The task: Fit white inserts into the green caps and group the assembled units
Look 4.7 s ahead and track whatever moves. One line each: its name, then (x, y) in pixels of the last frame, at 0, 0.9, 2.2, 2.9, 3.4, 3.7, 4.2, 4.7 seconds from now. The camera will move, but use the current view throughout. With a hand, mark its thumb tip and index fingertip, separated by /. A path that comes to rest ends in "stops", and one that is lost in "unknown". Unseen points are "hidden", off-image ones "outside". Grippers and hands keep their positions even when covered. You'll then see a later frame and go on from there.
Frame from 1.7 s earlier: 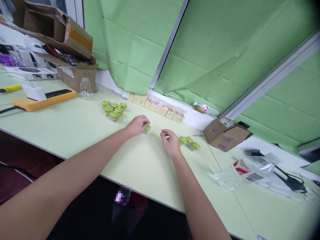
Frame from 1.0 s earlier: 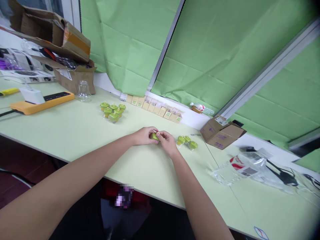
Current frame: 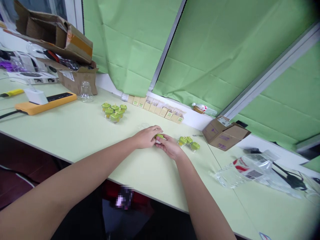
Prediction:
green cap: (161, 137) hidden (157, 139) (154, 135) stops
white insert: (158, 141) hidden hidden (164, 137) (162, 136) stops
left hand: (154, 139)/(165, 133) (158, 144)/(169, 138) (158, 144)/(164, 138) (154, 137)/(160, 135) stops
right hand: (157, 137)/(157, 135) (156, 141)/(156, 140) (159, 141)/(161, 142) (164, 131)/(163, 137) (162, 137)/(161, 134) (160, 139)/(160, 133) (160, 140)/(158, 135) (159, 140)/(158, 135)

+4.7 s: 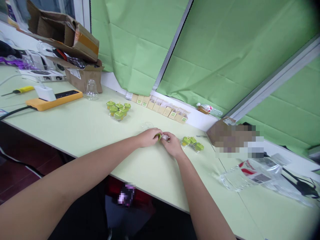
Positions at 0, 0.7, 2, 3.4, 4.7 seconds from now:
right hand: (163, 139)/(161, 134) (163, 139)/(163, 133) (163, 140)/(161, 135) (163, 135)/(158, 131) (169, 130)/(169, 130)

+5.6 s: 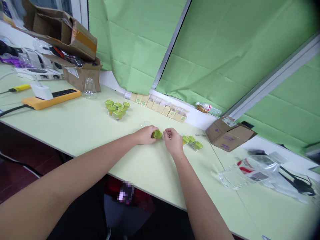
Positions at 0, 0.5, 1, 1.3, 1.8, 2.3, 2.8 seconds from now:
right hand: (165, 132)/(164, 133) (162, 136)/(161, 135) (162, 139)/(161, 139) (163, 134)/(161, 133) (161, 139)/(156, 140) (161, 137)/(156, 136) (161, 139)/(156, 141)

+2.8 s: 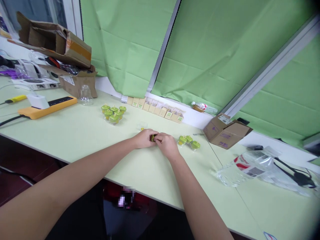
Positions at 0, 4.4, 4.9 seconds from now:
green cap: (153, 138) (162, 140) (162, 137)
left hand: (157, 144)/(159, 141) (163, 144)/(166, 137) (162, 141)/(165, 134)

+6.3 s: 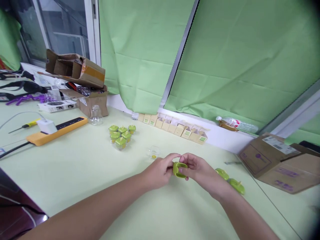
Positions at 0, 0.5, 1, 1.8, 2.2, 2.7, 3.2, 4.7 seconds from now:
green cap: (180, 170) (175, 161) (166, 151) (167, 156) (167, 156) (167, 157) (168, 159) (168, 156)
white insert: (181, 173) (181, 173) (180, 158) (174, 157) (174, 157) (173, 158) (175, 160) (170, 159)
left hand: (171, 172)/(182, 159) (173, 164)/(173, 168) (162, 156)/(163, 158) (162, 154)/(161, 161) (163, 154)/(162, 161) (163, 156)/(162, 163) (165, 158)/(166, 165) (167, 147)/(174, 156)
right hand: (178, 168)/(181, 165) (178, 159)/(178, 160) (177, 159)/(177, 154) (175, 161)/(176, 152) (177, 162)/(177, 154) (174, 163)/(174, 153) (175, 165)/(175, 155) (175, 166)/(173, 153)

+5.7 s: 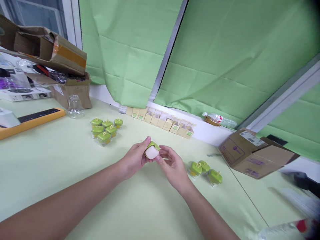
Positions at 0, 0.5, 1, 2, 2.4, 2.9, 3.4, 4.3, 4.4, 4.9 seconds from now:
green cap: (154, 147) (157, 157) (164, 161) (161, 153) (154, 160) (153, 162) (179, 181) (211, 182) stops
white insert: (151, 153) (153, 161) (158, 164) hidden hidden hidden hidden hidden hidden hidden
clear plastic base with yellow sticker: (140, 144) (140, 144) (140, 144) (149, 159) (150, 165) (149, 165) (174, 187) (209, 189) stops
small clear container with green cap: (111, 130) (111, 130) (111, 130) (111, 130) (111, 130) (111, 130) (111, 130) (130, 140) (146, 155) (153, 169)
left hand: (151, 137)/(158, 149) (158, 148)/(156, 153) (162, 153)/(160, 160) (151, 167)/(154, 150) (155, 175)/(157, 160) (154, 174)/(159, 160) (156, 182)/(162, 155) (129, 141)/(136, 139) (143, 152)/(151, 149) (156, 182)/(163, 161)
right hand: (155, 156)/(158, 147) (163, 151)/(156, 153) (163, 156)/(159, 158) (168, 149)/(165, 148) (160, 157)/(155, 156) (157, 160)/(152, 160) (181, 176)/(178, 178) (149, 173)/(145, 166) (153, 170)/(151, 158) (156, 167)/(155, 167)

